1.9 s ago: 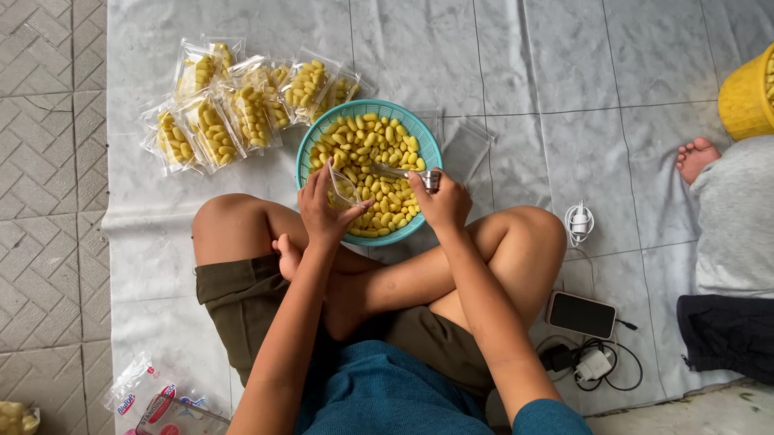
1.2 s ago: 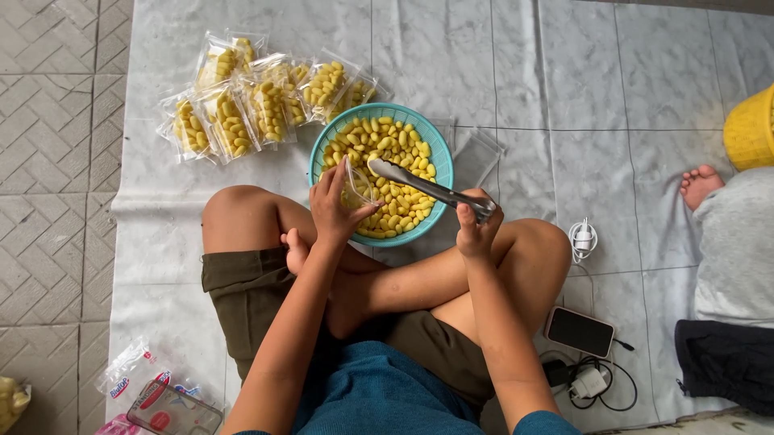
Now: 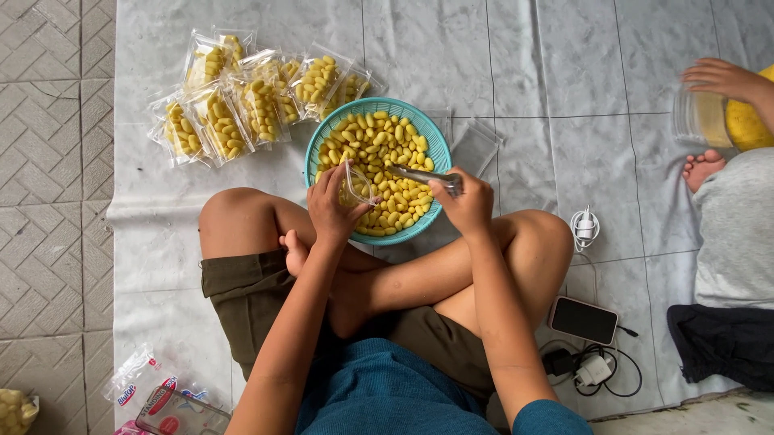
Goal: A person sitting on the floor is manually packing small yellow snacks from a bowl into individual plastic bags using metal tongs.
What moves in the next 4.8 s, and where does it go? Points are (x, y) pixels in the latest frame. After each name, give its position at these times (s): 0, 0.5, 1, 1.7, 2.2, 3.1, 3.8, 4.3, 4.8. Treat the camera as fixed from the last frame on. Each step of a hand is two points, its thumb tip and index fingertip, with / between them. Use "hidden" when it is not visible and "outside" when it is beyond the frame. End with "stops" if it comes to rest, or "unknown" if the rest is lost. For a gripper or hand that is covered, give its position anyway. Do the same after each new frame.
right hand: (426, 183)/(445, 189) (453, 190)/(448, 197) (431, 183)/(450, 194) (454, 191)/(452, 200) (422, 182)/(442, 194) (466, 176)/(457, 191) (422, 195)/(445, 198) (466, 184)/(462, 195) (460, 179)/(460, 193)

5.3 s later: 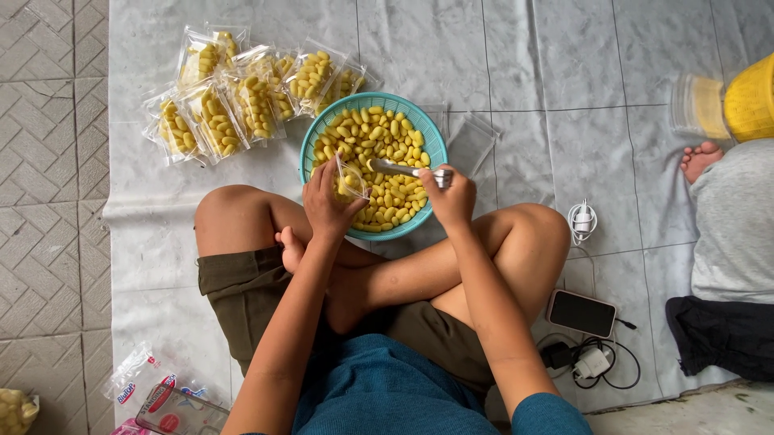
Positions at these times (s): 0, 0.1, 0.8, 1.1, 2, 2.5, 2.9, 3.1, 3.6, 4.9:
metal tongs: (409, 170) (421, 165) (427, 163) (414, 165) (447, 176) stops
small clear zip bag of yellow snacks: (351, 180) (349, 180) (343, 178) (310, 169) (378, 171) (372, 172) (367, 172) (382, 175) (390, 190) (400, 203)
left hand: (369, 192)/(336, 155) (369, 191)/(335, 154) (364, 186)/(331, 152) (332, 184)/(296, 152) (363, 176)/(376, 172) (367, 185)/(367, 186) (378, 196)/(371, 195) (396, 208)/(385, 196) (391, 208)/(383, 205) (391, 204)/(386, 196)
right hand: (420, 167)/(432, 187) (441, 167)/(446, 183) (457, 167)/(453, 185) (419, 173)/(433, 175) (393, 199)/(398, 186) (383, 213)/(388, 203) (387, 209)/(385, 196) (395, 201)/(386, 197) (396, 203)/(398, 194) (408, 209)/(411, 172)

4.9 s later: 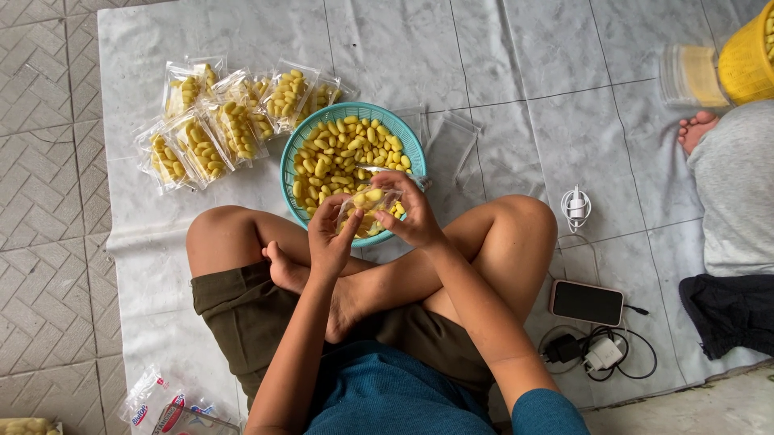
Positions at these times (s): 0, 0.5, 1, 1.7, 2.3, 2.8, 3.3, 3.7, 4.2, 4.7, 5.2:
small clear zip bag of yellow snacks: (369, 208) (369, 214) (370, 220) (369, 222) (370, 220) (370, 224) (369, 230) (325, 212) (307, 193) (307, 203) (317, 202)
left hand: (362, 209)/(357, 202) (352, 202)/(360, 201) (359, 200)/(369, 199) (380, 212)/(370, 202) (370, 207)/(369, 198) (366, 205)/(365, 191) (370, 204)/(367, 198) (311, 188)/(314, 196) (299, 194)/(280, 177) (337, 203)/(289, 183) (345, 204)/(296, 175)
right hand: (376, 213)/(376, 177) (381, 212)/(379, 198) (380, 211)/(368, 206) (381, 200)/(375, 190) (373, 211)/(370, 192) (375, 212)/(371, 191) (371, 200)/(368, 195) (389, 192)/(392, 170) (394, 194)/(391, 157) (393, 194)/(392, 166) (395, 188)/(392, 164)

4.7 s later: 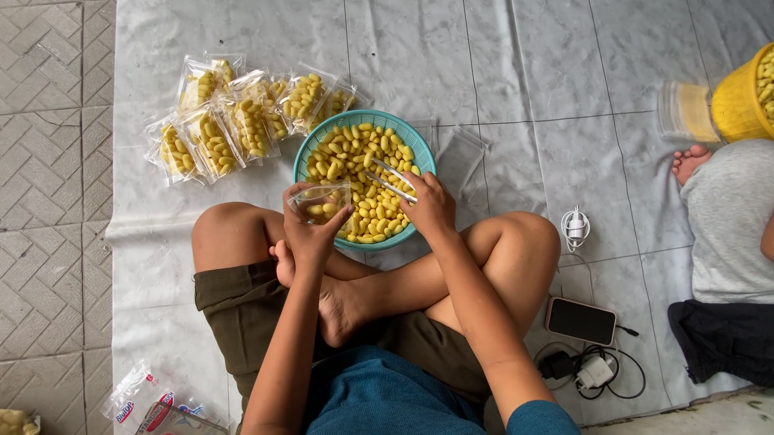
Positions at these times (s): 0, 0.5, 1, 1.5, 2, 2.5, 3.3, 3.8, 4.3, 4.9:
metal tongs: (397, 182) (400, 178) (405, 193) (400, 200) (411, 201) (406, 196) (444, 159) (406, 173) (437, 175) (417, 179)
small clear zip bag of yellow snacks: (323, 203) (334, 202) (339, 193) (338, 193) (338, 193) (347, 184) (352, 195) (363, 203) (333, 192) (346, 198)
left hand: (353, 205)/(307, 182) (361, 207)/(316, 174) (355, 204)/(327, 170) (353, 201)/(323, 172) (349, 205)/(354, 172) (348, 199)/(365, 162) (352, 203)/(343, 189) (369, 215)/(352, 199) (340, 200)/(322, 200) (349, 205)/(345, 183)
right hand: (403, 201)/(404, 174) (405, 195)/(405, 171) (413, 210)/(408, 189) (409, 217)/(406, 198) (424, 217)/(417, 195) (413, 208)/(407, 186) (451, 168)/(470, 153) (400, 180)/(405, 167) (468, 178)/(474, 160) (445, 186)/(455, 171)

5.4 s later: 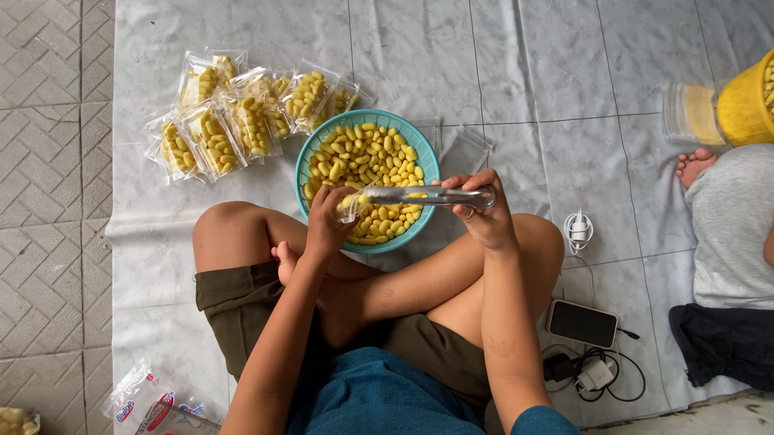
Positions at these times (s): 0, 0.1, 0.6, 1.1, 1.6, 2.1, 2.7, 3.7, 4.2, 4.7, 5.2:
metal tongs: (428, 196) (423, 203) (421, 203) (435, 176) (411, 172) (432, 170) (419, 178) (420, 182) (410, 186) stops
small clear zip bag of yellow snacks: (353, 205) (352, 204) (353, 212) (359, 194) (335, 184) (342, 187) (346, 193) (336, 174) (373, 218) (393, 234) (392, 236)
left hand: (356, 211)/(354, 189) (356, 212)/(354, 189) (359, 220)/(361, 195) (362, 212)/(354, 199) (343, 197)/(338, 186) (350, 198)/(343, 188) (357, 201)/(343, 186) (333, 188)/(313, 163) (359, 206)/(361, 199) (393, 214)/(388, 196) (388, 211)/(385, 209)
right hand: (455, 202)/(468, 187) (451, 209)/(463, 192) (444, 212)/(454, 197) (464, 181)/(476, 161) (411, 178)/(428, 161) (460, 175)/(470, 163) (442, 181)/(455, 166) (413, 192)/(431, 184) (410, 192)/(408, 181) (401, 210)/(397, 200) (395, 211)/(394, 205)

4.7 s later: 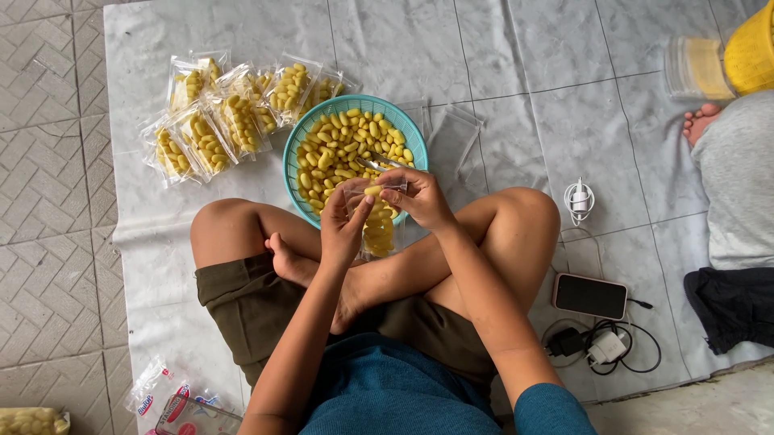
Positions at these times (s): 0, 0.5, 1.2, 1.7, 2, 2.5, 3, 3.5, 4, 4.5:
left hand: (372, 195)/(367, 178) (366, 193)/(364, 191) (377, 200)/(373, 194) (373, 206)/(366, 195) (377, 213)/(369, 204) (378, 204)/(375, 200) (383, 207)/(381, 202) (374, 198)/(371, 198) stops
right hand: (381, 191)/(377, 182) (374, 192)/(373, 186) (375, 190)/(372, 190) (378, 203)/(377, 199) (378, 203)/(377, 200) (383, 200)/(381, 197) (383, 201)/(385, 200) (393, 194)/(394, 193) (387, 198)/(387, 197) (386, 196)/(387, 199)

